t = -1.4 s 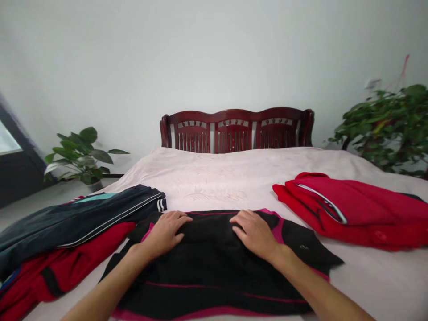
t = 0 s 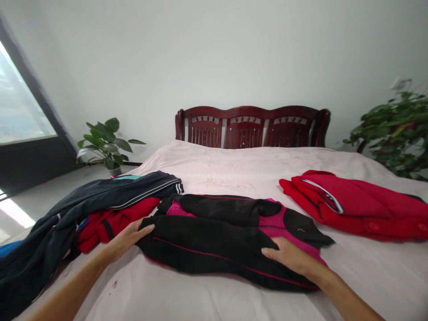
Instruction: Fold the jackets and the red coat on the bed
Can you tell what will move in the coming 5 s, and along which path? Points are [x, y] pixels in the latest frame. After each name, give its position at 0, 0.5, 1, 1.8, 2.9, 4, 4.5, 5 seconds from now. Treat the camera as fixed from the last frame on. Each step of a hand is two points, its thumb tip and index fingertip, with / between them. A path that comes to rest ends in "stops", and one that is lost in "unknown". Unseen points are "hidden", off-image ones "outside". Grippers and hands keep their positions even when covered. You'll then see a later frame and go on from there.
black and magenta jacket: [231, 236] [232, 243] [227, 242] [225, 243] [223, 240] [230, 240] stops
left hand: [156, 225]/[162, 223] [155, 230]/[157, 215] [166, 221]/[169, 219] [253, 220]/[254, 222] [184, 194]/[181, 195] [170, 206]/[172, 201] [168, 198]/[170, 191] [206, 204]/[211, 200]
right hand: [262, 250]/[258, 252] [259, 251]/[254, 231] [265, 223]/[259, 223] [273, 206]/[268, 205] [262, 206]/[263, 205] [261, 232]/[241, 222] [254, 229]/[242, 228] [258, 207]/[251, 201]

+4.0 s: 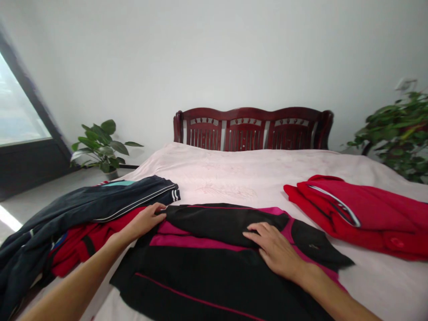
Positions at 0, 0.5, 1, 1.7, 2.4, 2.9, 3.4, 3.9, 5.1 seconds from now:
left hand: [163, 217]/[166, 211] [161, 208]/[163, 200] [204, 216]/[209, 210] [188, 229]/[196, 218] [191, 235]/[197, 228] [181, 266]/[188, 246] [181, 264]/[187, 245] [181, 265]/[187, 246] [178, 259]/[184, 247]
right hand: [267, 249]/[243, 236] [258, 246]/[244, 244] [262, 219]/[254, 211] [267, 217]/[264, 207] [263, 233]/[253, 224] [265, 271]/[260, 249] [273, 267]/[272, 246] [284, 264]/[283, 246] [286, 267]/[281, 249]

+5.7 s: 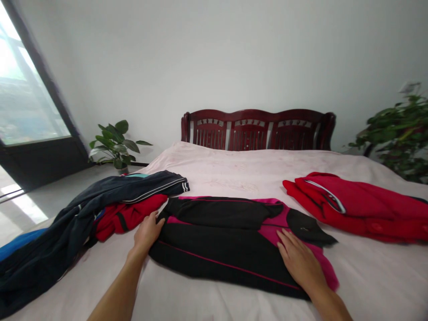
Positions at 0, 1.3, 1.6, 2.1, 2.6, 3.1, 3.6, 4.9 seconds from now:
black and magenta jacket: [237, 239] [236, 237] [232, 235] [228, 237] [226, 233] [226, 231] [227, 230] [235, 238]
left hand: [163, 218]/[159, 212] [190, 209]/[191, 200] [193, 219]/[194, 208] [202, 216]/[205, 210] [259, 229]/[258, 220] [254, 232]/[263, 226] [260, 234]/[267, 225] [171, 225]/[170, 212]
right hand: [280, 243]/[278, 232] [281, 243]/[277, 231] [282, 244]/[277, 231] [291, 214]/[285, 210] [275, 202]/[276, 201] [282, 201]/[279, 199] [276, 199]/[274, 192] [269, 246]/[262, 237]

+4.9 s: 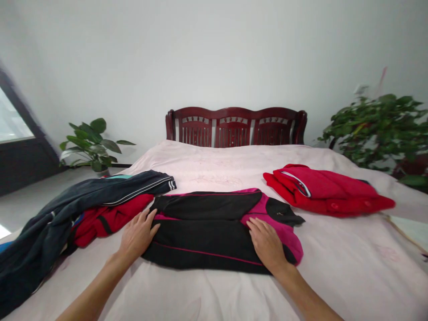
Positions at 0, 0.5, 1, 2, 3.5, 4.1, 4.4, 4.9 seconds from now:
left hand: [158, 223]/[156, 211] [151, 213]/[151, 208] [156, 221]/[150, 224] [151, 221]/[148, 221] unknown
right hand: [250, 232]/[245, 224] [223, 241]/[219, 245] [272, 207]/[270, 205] [208, 228]/[207, 228] [224, 274]/[219, 276] [206, 250]/[203, 251] [206, 236]/[200, 235] [193, 256]/[184, 250]

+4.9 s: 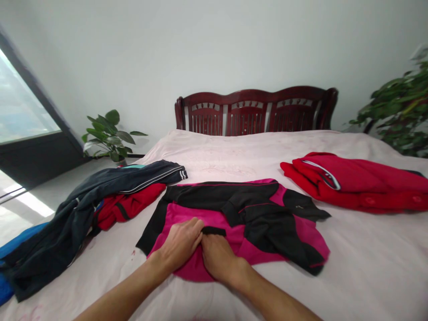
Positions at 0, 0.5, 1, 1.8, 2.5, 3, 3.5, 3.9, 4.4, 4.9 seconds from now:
black and magenta jacket: [234, 226] [232, 229] [233, 226] [237, 217] stops
left hand: [199, 231]/[200, 234] [200, 244]/[208, 227] [144, 274]/[163, 253] [159, 225]/[161, 216] [166, 219]/[166, 218] [161, 213]/[165, 202] unknown
right hand: [205, 244]/[196, 238] [199, 271]/[194, 252] [238, 269]/[240, 267] [234, 220]/[242, 230] [235, 222]/[241, 227] [237, 228]/[239, 227] [244, 236]/[240, 239] [235, 226]/[241, 229] [205, 244]/[204, 220] [230, 247]/[223, 223]

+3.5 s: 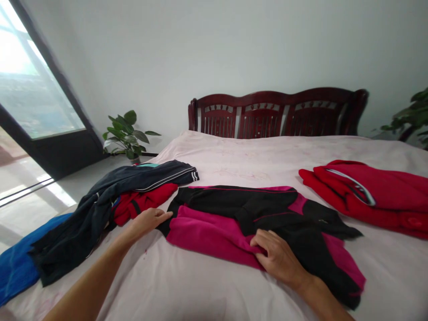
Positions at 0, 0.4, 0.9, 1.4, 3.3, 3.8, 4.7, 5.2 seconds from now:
black and magenta jacket: [255, 228] [254, 228] [253, 228] [252, 229] [239, 227] [239, 225] [243, 224] [243, 224]
right hand: [260, 249]/[255, 251] [249, 235]/[255, 239] [217, 252]/[216, 226] [243, 258]/[237, 231] [309, 252]/[302, 245] [311, 239]/[313, 251] [237, 259]/[238, 230] [320, 264]/[309, 243]

